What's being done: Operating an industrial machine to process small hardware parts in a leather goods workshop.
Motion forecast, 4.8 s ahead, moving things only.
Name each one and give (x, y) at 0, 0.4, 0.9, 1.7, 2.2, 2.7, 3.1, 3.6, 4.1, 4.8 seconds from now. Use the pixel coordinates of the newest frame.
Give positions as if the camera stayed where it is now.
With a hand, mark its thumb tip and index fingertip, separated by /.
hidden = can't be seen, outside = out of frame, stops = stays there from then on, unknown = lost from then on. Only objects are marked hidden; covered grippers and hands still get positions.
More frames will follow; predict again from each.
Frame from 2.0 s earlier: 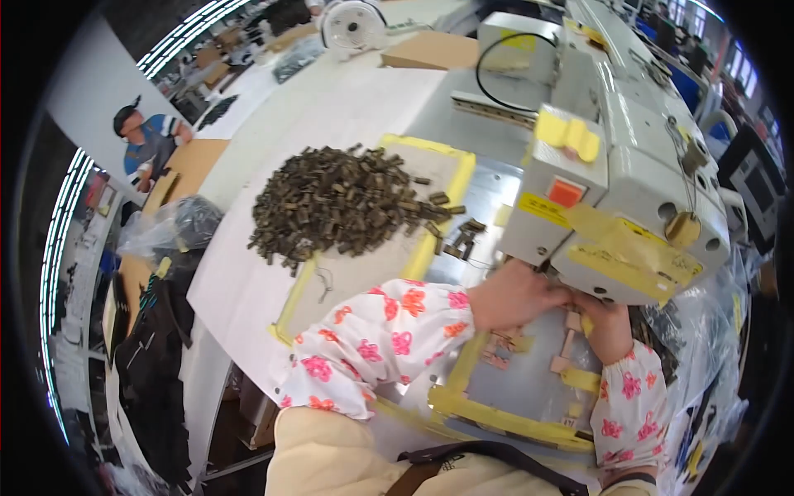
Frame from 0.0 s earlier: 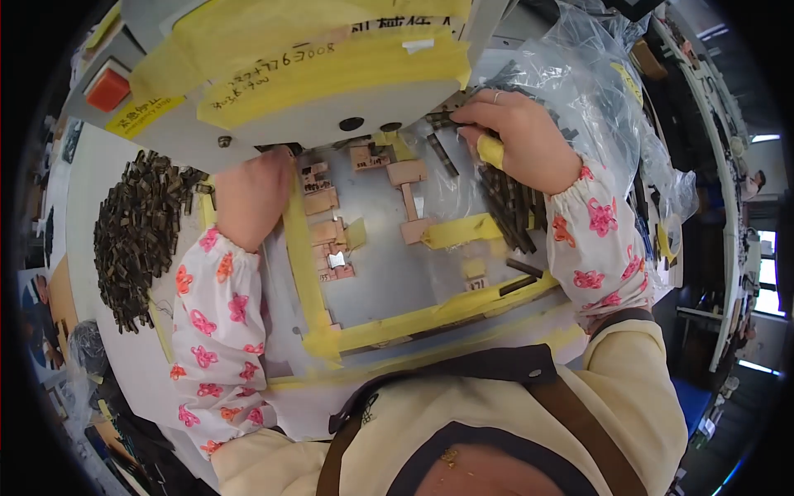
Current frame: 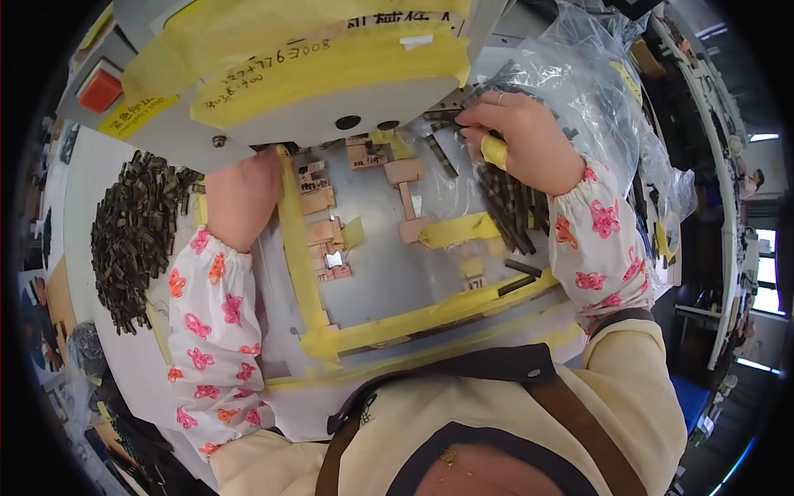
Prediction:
dark olive webbing strip: (442, 115) (432, 146) (390, 145) (386, 148) (385, 144) (387, 146) (388, 146) (384, 145) (375, 150) (375, 157)
left hand: (270, 159)/(264, 164) (328, 166)/(338, 149) (341, 153)/(336, 142) (333, 168)/(356, 149) (328, 164)/(353, 145) (330, 166)/(355, 150) (330, 167)/(354, 151) (337, 171)/(373, 149) (337, 173)/(364, 156) (342, 175)/(357, 156)
right hand: (471, 132)/(468, 123) (457, 165)/(453, 153) (427, 152)/(420, 142) (426, 151)/(408, 141) (416, 143)/(406, 133) (428, 151)/(411, 139) (429, 148)/(415, 141) (403, 148)/(389, 138) (408, 163)/(393, 157) (404, 162)/(389, 156)

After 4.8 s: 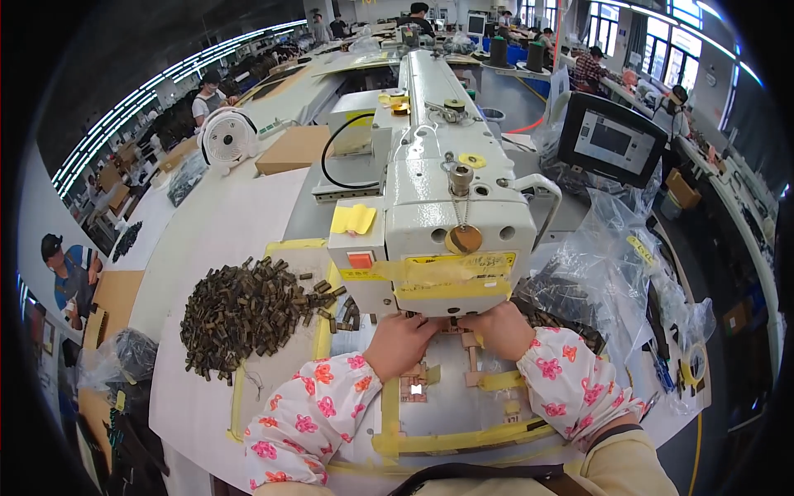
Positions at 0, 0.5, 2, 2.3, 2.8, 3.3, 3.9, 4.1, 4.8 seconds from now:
dark olive webbing strip: hidden hidden (517, 300) (509, 299) (460, 315) (462, 318) (458, 318) stops
left hand: (428, 332)/(441, 321) (424, 329)/(440, 319) (422, 322)/(434, 307) (420, 317)/(429, 308) (426, 315)/(428, 306) (416, 318)/(424, 308) (426, 325)/(443, 319) (430, 328)/(443, 321) (423, 328)/(449, 318)
right hand: (473, 329)/(463, 324) (474, 321)/(460, 320) (533, 319)/(531, 310) (527, 309)/(527, 302) (477, 315)/(475, 308) (486, 320)/(479, 315) (479, 320)/(469, 315) (470, 325)/(459, 317) (474, 324)/(465, 319)

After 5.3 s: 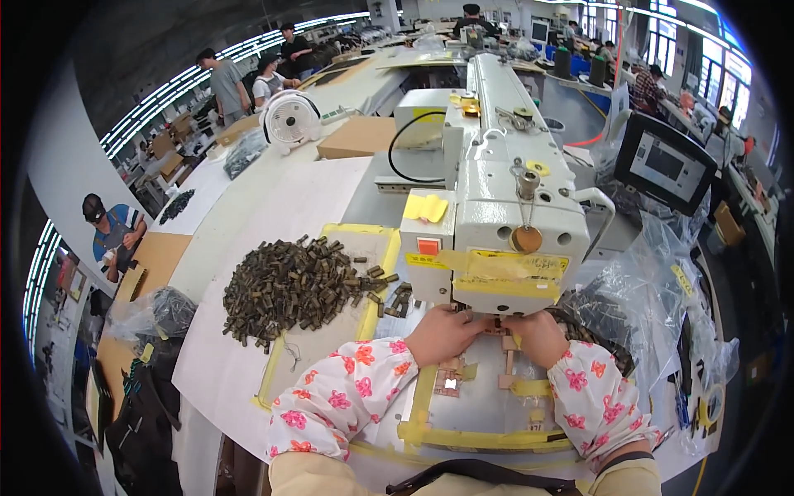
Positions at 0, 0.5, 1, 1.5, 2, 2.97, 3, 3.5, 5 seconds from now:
dark olive webbing strip: hidden hidden hidden hidden hidden (568, 315) (566, 314) hidden (509, 319)
left hand: (475, 334)/(489, 322) (469, 322)/(481, 310) (467, 323)/(478, 313) (467, 323)/(477, 313) (482, 327)/(481, 317) (392, 274)/(393, 266) (403, 278)/(403, 271) (474, 308)/(479, 295) (466, 314)/(481, 312)
right hand: (511, 333)/(505, 327) (517, 324)/(508, 316) (521, 325)/(506, 315) (521, 328)/(504, 316) (527, 327)/(514, 317) (582, 333)/(578, 329) (580, 334)/(576, 330) (568, 319)/(567, 309) (534, 326)/(529, 322)

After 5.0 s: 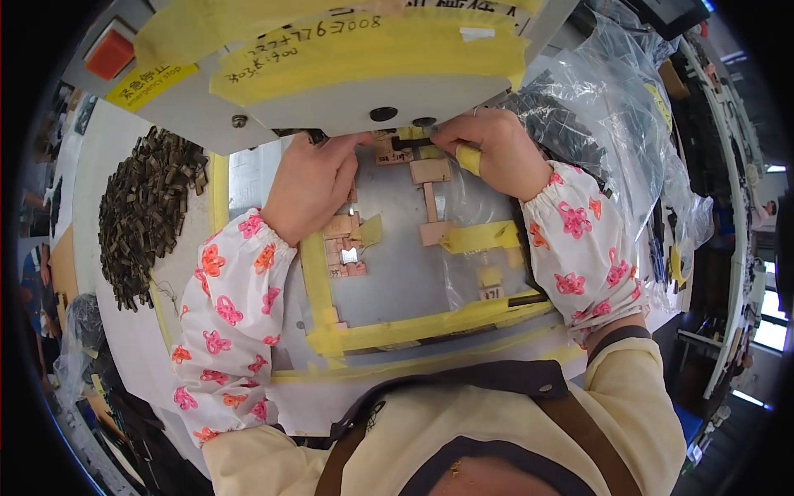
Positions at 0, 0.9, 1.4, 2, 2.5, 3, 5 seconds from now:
dark olive webbing strip: (412, 143) (419, 139) (399, 140) (396, 142) (395, 141) (398, 144) hidden
left hand: (344, 149)/(366, 140) (361, 161)/(398, 143) (362, 163)/(396, 146) (352, 165)/(389, 146) (348, 161)/(380, 143) (351, 164)/(375, 148) (292, 136)/(282, 143)
right hand: (454, 147)/(445, 142) (446, 141)/(432, 132) (434, 156)/(415, 141) (428, 150)/(408, 144) (440, 144)/(407, 138) (433, 154)/(414, 149) (529, 185)/(536, 180)

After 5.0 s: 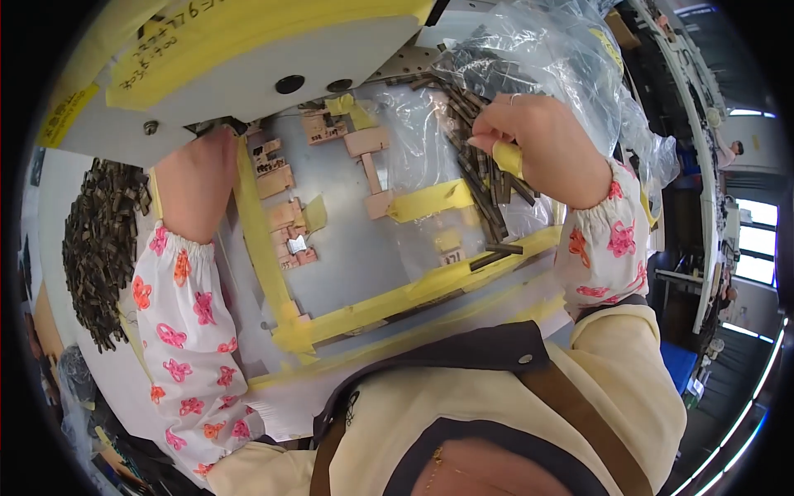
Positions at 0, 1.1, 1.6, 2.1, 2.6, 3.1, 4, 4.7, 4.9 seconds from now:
dark olive webbing strip: hidden (417, 90) (400, 79) (350, 112) (347, 115) (347, 115) (331, 119) (331, 120) (332, 112)
left hand: (229, 133)/(220, 141) (265, 143)/(295, 108) (278, 128)/(297, 108) (288, 144)/(312, 122) (291, 142)/(312, 123) (290, 143)/(311, 124) (289, 146)/(315, 129) (293, 146)/(326, 122) (281, 142)/(314, 115)
right hand: (479, 140)/(486, 135) (420, 95)/(420, 82) (429, 87)/(421, 78) (381, 112)/(368, 101) (381, 110)/(367, 96) (393, 112)/(379, 106) (368, 122)/(349, 116) (366, 125)/(350, 120) (372, 118)/(351, 115)

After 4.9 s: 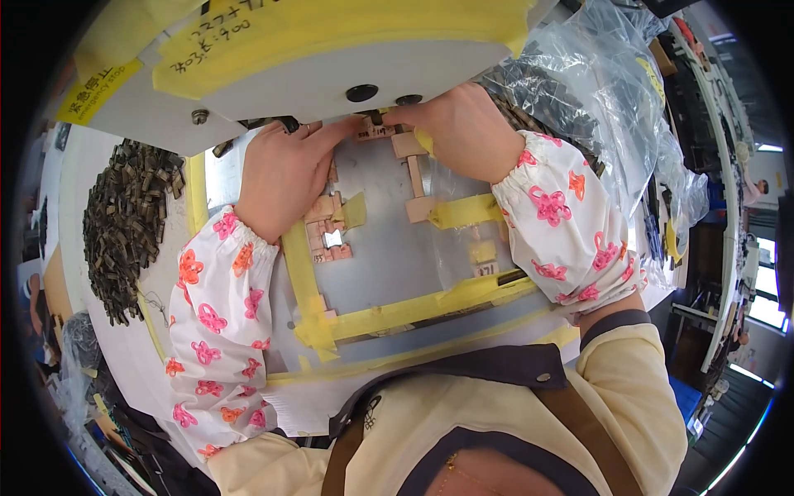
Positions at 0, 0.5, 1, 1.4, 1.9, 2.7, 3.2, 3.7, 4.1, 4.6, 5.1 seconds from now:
clear plastic bag: (581, 77) (581, 77) (581, 77) (581, 77) (587, 73) (578, 58) (599, 71) (606, 86) (619, 94) stops
dark olive webbing strip: hidden hidden hidden hidden hidden hidden hidden hidden hidden (561, 110) (405, 110)
left hand: (321, 142)/(358, 119) (347, 150)/(366, 126) (340, 137)/(361, 117) (338, 145)/(342, 130) (337, 193)/(337, 185) (480, 178)/(498, 166) (486, 178)/(507, 137) (469, 199)/(495, 158) (320, 188)/(328, 169) (316, 145)/(319, 120) (337, 122)/(343, 108)
right hand: (416, 128)/(395, 123) (413, 125)/(387, 97) (420, 125)/(390, 114) (430, 143)/(403, 126) (644, 104)/(658, 83) (652, 57)/(667, 42) (655, 108)/(653, 98) (653, 122)/(659, 123) (558, 131)/(564, 125) (564, 127)/(564, 106) (425, 123)/(420, 110)

